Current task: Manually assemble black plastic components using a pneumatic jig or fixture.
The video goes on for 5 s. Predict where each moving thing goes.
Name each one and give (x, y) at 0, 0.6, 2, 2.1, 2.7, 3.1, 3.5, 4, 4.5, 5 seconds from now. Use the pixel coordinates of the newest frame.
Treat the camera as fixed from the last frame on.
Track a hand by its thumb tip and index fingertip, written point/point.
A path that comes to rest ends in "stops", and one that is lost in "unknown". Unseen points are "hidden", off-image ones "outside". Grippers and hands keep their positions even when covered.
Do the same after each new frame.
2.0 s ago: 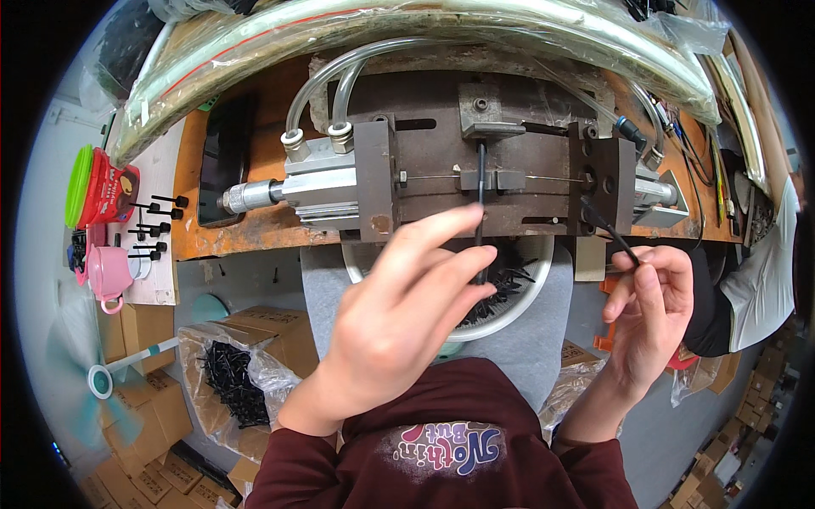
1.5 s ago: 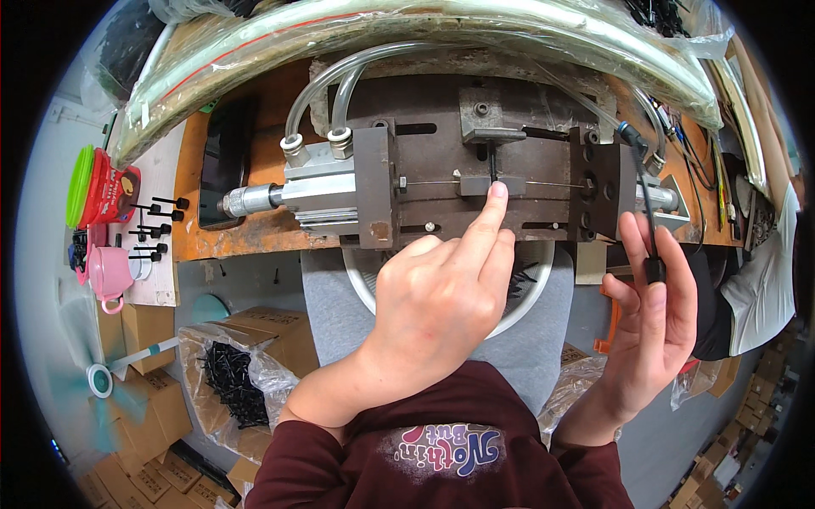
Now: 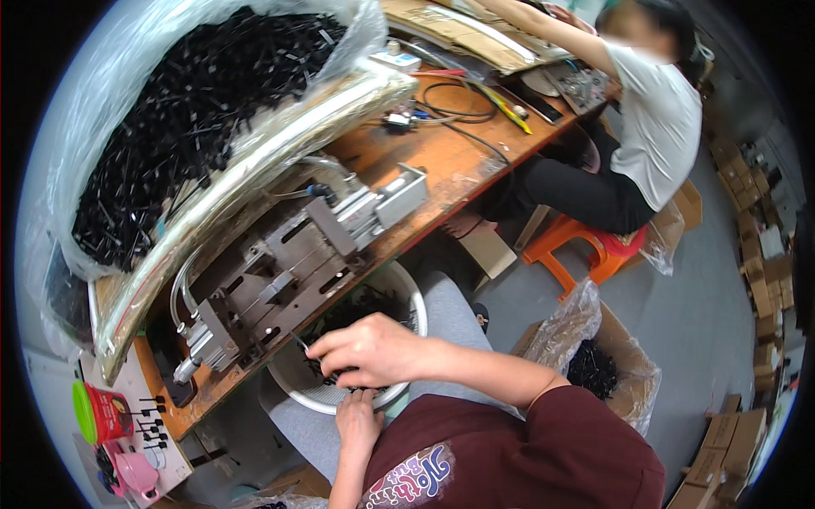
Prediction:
left hand: (381, 417)/(373, 394) (368, 405)/(368, 394) (366, 407)/(363, 395) (367, 407)/(364, 395) (384, 406)/(380, 396) (389, 404)/(384, 395) (392, 402)/(389, 393) (397, 397)/(392, 382) (409, 406)/(403, 388) (248, 299)/(231, 279)
right hand: (343, 384)/(332, 370) (390, 383)/(376, 370) (383, 388)/(378, 381) (388, 390)/(380, 380) (402, 389)/(380, 364) (391, 375)/(378, 353) (336, 354)/(323, 351) (226, 156)/(228, 117) (194, 157)/(203, 109) (216, 132)/(216, 101)

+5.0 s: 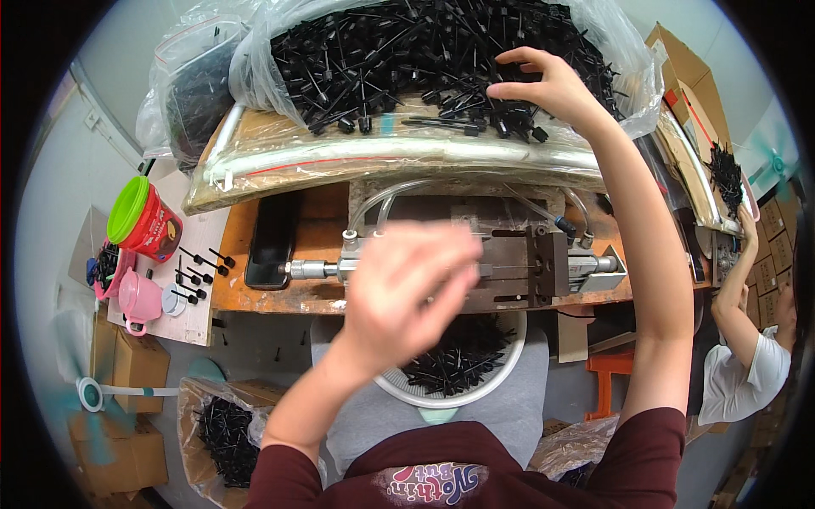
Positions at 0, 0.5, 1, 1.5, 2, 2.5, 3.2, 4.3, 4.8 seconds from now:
black plastic stem with cap: (443, 125) (460, 125) (459, 174) (458, 114) (470, 178) (467, 277) (468, 260) stops
black plastic stem with cap: hidden hidden hidden hidden hidden hidden (614, 69) (564, 237) (508, 280)
left hand: (461, 270)/(473, 247) (472, 136)/(439, 124) (463, 187)/(455, 165) (440, 116)/(434, 98) (464, 222)/(472, 189) (470, 341)/(470, 317) (470, 324)/(470, 308) stops
right hand: (492, 91)/(499, 62) (496, 121)/(496, 97) (509, 106)/(500, 98) (515, 116)/(508, 91) (515, 97)/(513, 81) (563, 83)/(561, 74) (594, 63)/(589, 59) (589, 257)/(568, 212) (506, 326)/(512, 304)

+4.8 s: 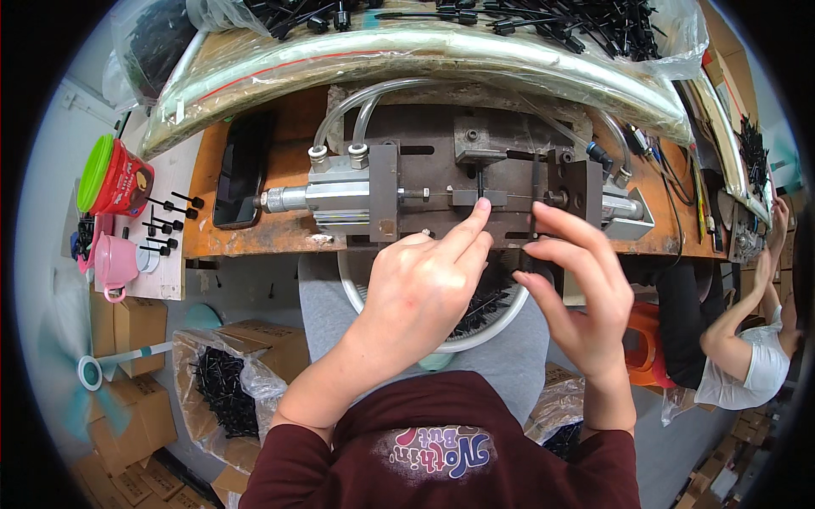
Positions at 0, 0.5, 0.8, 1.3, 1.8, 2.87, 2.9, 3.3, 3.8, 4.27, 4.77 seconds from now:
black plastic stem with cap: (532, 216) (478, 185) (479, 211) hidden hidden hidden hidden hidden hidden hidden hidden
bunch of black plastic stems: hidden hidden hidden hidden (550, 16) outside outside (585, 109) (546, 281) (631, 252) (591, 269)
black plastic stem with cap: hidden hidden hidden hidden hidden hidden hidden hidden hidden (497, 277) (482, 190)
left hand: (476, 273)/(479, 248) (448, 357)/(454, 339) (458, 364)/(471, 319) (461, 383)/(472, 344) (464, 389)/(469, 353) (430, 330)/(441, 286) (420, 317)/(429, 271) (406, 271)/(369, 184) (468, 364)/(489, 337) (472, 334)/(481, 306) (483, 270)/(484, 243)
right hand: (524, 275)/(535, 248) (488, 270)/(487, 249) (496, 196)/(513, 160) (537, 26)/(537, 1) (569, 42)/(553, 15) outside outside (557, 92)/(552, 88) (533, 276)/(521, 267) (620, 238)/(616, 224) (580, 251)/(572, 247)

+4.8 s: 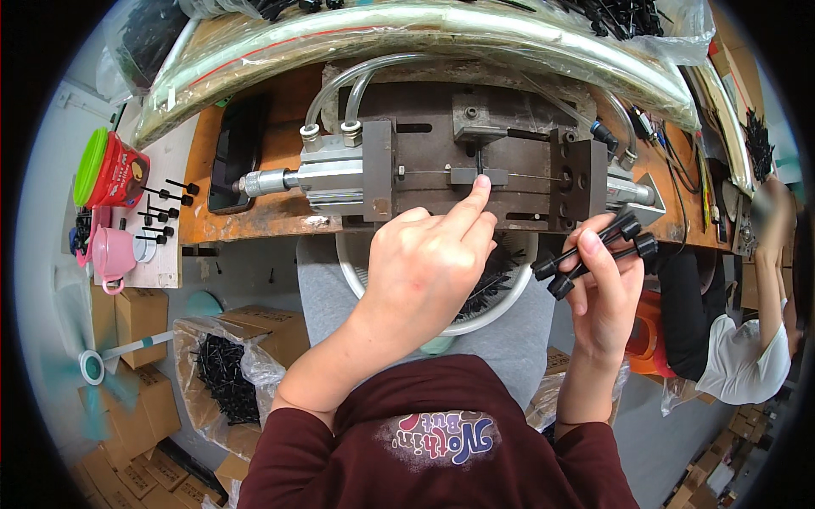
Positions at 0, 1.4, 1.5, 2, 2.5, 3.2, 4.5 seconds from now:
bunch of black plastic stems: (595, 252) (580, 261) (579, 255) (602, 274) (544, 280) (560, 291) hidden
black plastic stem with cap: (480, 168) (480, 193) (480, 193) hidden hidden hidden hidden
black plastic stem with cap: hidden hidden (543, 251) (478, 167) (480, 195) hidden hidden
left hand: (482, 252)/(483, 224) (504, 316)/(522, 282) (499, 327)/(523, 298) (478, 249)/(481, 223) (515, 332)/(529, 298) (475, 252)/(480, 226) (493, 236)/(500, 191)
right hand: (583, 233)/(575, 229) (548, 259)/(544, 261) (547, 248)/(538, 252) (582, 262)/(587, 260) (523, 290)/(531, 255) (545, 277)/(553, 244) (526, 273)/(557, 253)

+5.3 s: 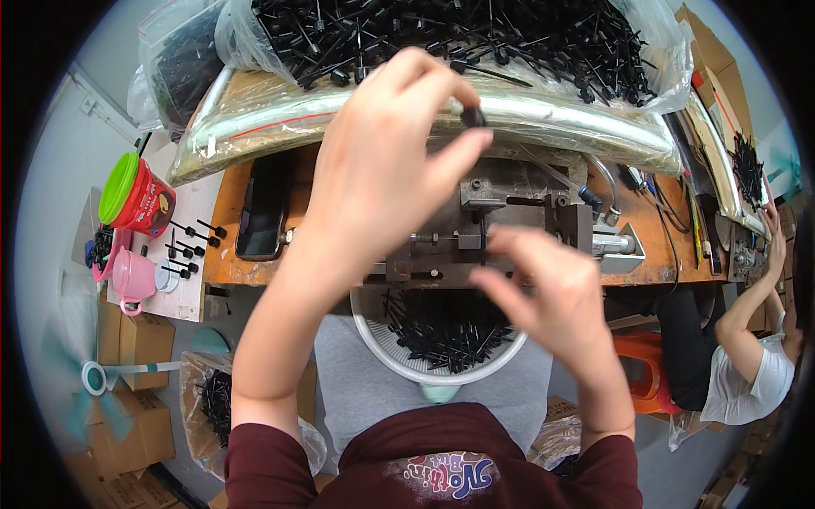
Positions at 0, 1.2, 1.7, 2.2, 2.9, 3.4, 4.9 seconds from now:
black plastic stem with cap: (472, 117) (480, 225) hidden hidden hidden hidden hidden
bunch of black plastic stems: hidden (578, 7) (566, 239) (606, 258) (556, 335) (520, 357) (499, 330)
left hand: (472, 133)/(460, 102) (477, 304)/(481, 281) (482, 339)/(500, 298) (478, 329)/(480, 303) (493, 336)/(496, 298) (440, 326)/(451, 300) (476, 355)/(485, 327)
right hand: (481, 274)/(501, 252) (539, 6)/(544, 9) (554, 241)/(539, 239) (605, 256)/(595, 238) (537, 317)/(539, 289) (504, 336)/(520, 300) (481, 334)/(500, 288)

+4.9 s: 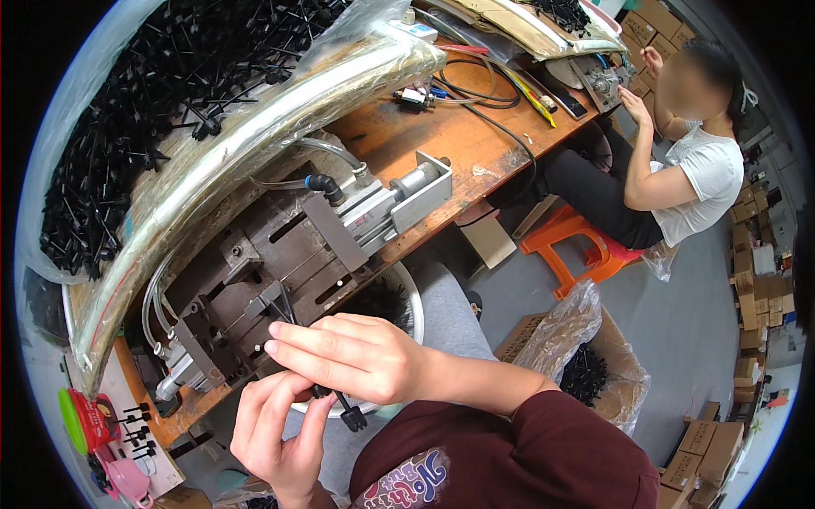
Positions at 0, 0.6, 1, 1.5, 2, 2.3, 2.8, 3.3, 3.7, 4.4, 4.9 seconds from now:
bunch of black plastic stems: (318, 369) (375, 331) (355, 361) (363, 399) hidden hidden hidden hidden hidden hidden hidden
black plastic stem with cap: hidden hidden hidden (314, 356) (276, 318) (266, 292) (263, 288) hidden hidden hidden hidden
black plastic stem with cap: hidden hidden hidden hidden (409, 355) (391, 348) (350, 296) (273, 288) (269, 285) hidden hidden
black plastic stem with cap: hidden hidden hidden hidden hidden hidden hidden hidden (196, 130) (257, 312) (270, 289)
left hand: (331, 393)/(304, 376) (306, 350)/(292, 338) (296, 342)/(285, 329) (331, 409)/(307, 376) (312, 362)/(297, 344) (315, 347)/(298, 333) (309, 348)/(293, 329) (212, 128)/(198, 115) (205, 137)/(194, 128) (302, 371)/(280, 347) (314, 347)/(300, 333)
right hand: (314, 378)/(281, 341) (336, 313)/(321, 291) (329, 343)/(318, 314) (344, 378)/(318, 347) (359, 399)/(352, 295) (423, 462)/(383, 258) (350, 367)/(350, 336) (315, 351)/(310, 334) (312, 348)/(301, 328) (248, 92)/(229, 71) (231, 105)/(192, 111)

